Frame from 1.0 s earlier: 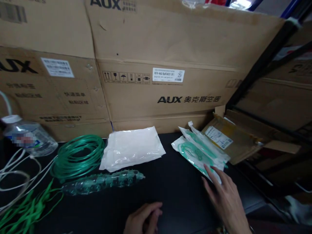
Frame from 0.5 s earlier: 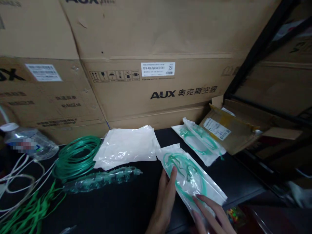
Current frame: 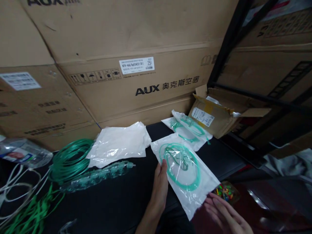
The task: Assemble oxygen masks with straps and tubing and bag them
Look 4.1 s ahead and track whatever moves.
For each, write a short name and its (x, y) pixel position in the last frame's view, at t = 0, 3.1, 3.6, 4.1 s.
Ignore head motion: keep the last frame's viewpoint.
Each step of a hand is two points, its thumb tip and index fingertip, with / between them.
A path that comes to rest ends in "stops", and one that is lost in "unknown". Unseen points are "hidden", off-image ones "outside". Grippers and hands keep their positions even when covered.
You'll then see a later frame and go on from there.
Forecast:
white and clear packaging pouch: (184, 173) (122, 142) stops
coiled green oxygen tubing: (181, 166) hidden hidden (166, 180)
clear green oxygen mask: (182, 159) hidden hidden (175, 171)
green elastic strap: (173, 159) hidden hidden (158, 170)
left hand: (165, 158)/(168, 156) (136, 140)/(134, 131) (146, 166)/(148, 160) (178, 215)/(175, 201)

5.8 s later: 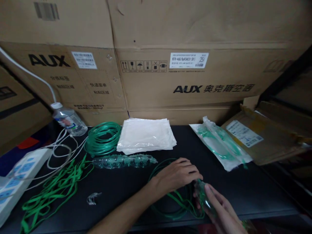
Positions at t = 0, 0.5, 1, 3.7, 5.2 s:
coiled green oxygen tubing: (173, 189) (174, 189) (174, 191) (68, 85) (102, 136)
green elastic strap: (184, 202) (183, 203) (185, 209) hidden hidden
left hand: (196, 180)/(200, 180) (202, 179)/(206, 181) (200, 177)/(204, 183) (2, 44)/(28, 79) (116, 151)/(110, 149)
right hand: (203, 184)/(196, 188) (203, 186)/(204, 195) (204, 188)/(202, 191) unknown

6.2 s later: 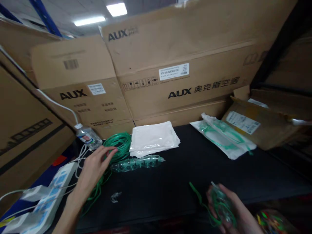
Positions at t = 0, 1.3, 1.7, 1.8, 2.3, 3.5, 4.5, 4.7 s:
clear green oxygen mask: (222, 206) (179, 191) (178, 187) (178, 186) (173, 185) (176, 188) (189, 184) (189, 185)
green elastic strap: (201, 201) (166, 179) (167, 179) (167, 179) (161, 179) (156, 186) (181, 191) (180, 191)
left hand: (120, 154)/(120, 152) (174, 192)/(175, 196) (172, 195)/(177, 196) (172, 195)/(176, 197) (171, 196)/(176, 197) (174, 189)/(177, 192) (183, 190)/(186, 201) (180, 192)/(184, 203)
right hand: (219, 186)/(209, 195) (180, 194)/(181, 187) unknown

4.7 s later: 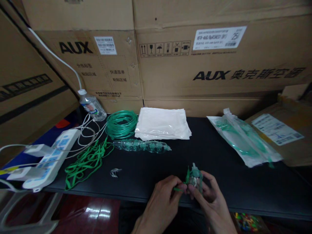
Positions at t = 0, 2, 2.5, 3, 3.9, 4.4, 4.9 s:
clear green oxygen mask: (195, 181) (189, 167) (187, 168) (187, 174) (182, 180) (184, 185) (181, 183)
silver metal nose clip: hidden (193, 175) (192, 174) (192, 177) (173, 177) (175, 185) (171, 183)
right hand: (192, 184)/(197, 173) (189, 176)/(190, 161) (191, 176)/(189, 161) (192, 178)/(191, 169) (194, 184)/(195, 172) (181, 192)/(180, 172) (177, 188)/(175, 168)

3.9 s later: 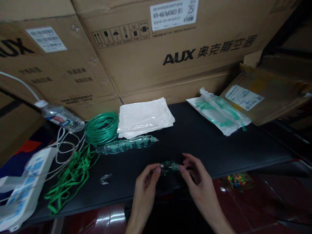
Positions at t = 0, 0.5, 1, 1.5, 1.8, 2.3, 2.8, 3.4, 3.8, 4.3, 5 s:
clear green oxygen mask: (170, 167) (172, 170) (169, 170) (167, 171) (169, 174) (170, 174) (170, 169) (169, 171) stops
silver metal nose clip: (162, 166) (164, 174) (160, 173) (160, 174) (161, 173) (161, 173) (164, 166) (163, 170) (162, 170) (162, 174) (163, 175)
left hand: (161, 167)/(164, 168) (161, 172)/(166, 171) (159, 172)/(163, 167) (157, 172)/(160, 167) (160, 178)/(163, 169) (160, 172)/(162, 167) (163, 173)/(160, 166) (162, 173)/(163, 164) (162, 173)/(162, 165) (162, 174)/(160, 162) (162, 174)/(158, 166)
right hand: (181, 167)/(182, 156) (170, 178)/(167, 160) (166, 176)/(162, 158) (164, 177)/(159, 159) (167, 179)/(160, 160) (166, 175)/(156, 169) (167, 171)/(159, 171) (167, 173)/(160, 175) (164, 176)/(158, 169) (166, 177)/(159, 170) (167, 175)/(162, 171)

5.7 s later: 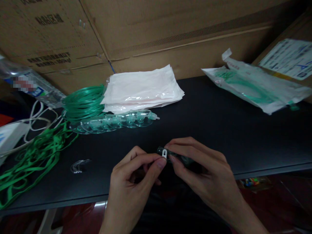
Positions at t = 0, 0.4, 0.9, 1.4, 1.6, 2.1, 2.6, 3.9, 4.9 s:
clear green oxygen mask: (175, 157) (173, 157) (173, 154) (174, 148) (171, 145) (163, 145) (163, 145) (163, 145) (165, 133)
silver metal nose clip: (164, 155) (162, 154) (163, 155) (161, 153) (146, 150) (140, 161) (134, 169) (73, 170) (55, 180)
left hand: (161, 161)/(166, 162) (159, 160)/(165, 162) (162, 159)/(167, 161) (162, 158)/(166, 159) (149, 153)/(154, 157) (143, 153)/(148, 161) (142, 157)/(146, 167) (63, 173)/(74, 163) (156, 132)/(159, 132)
right hand: (171, 157)/(163, 154) (172, 159)/(161, 155) (171, 156)/(161, 153) (168, 151)/(166, 142) (168, 146)/(168, 134) (149, 168)/(145, 136) (149, 166)/(133, 162) (87, 174)/(86, 177) (176, 133)/(173, 128)

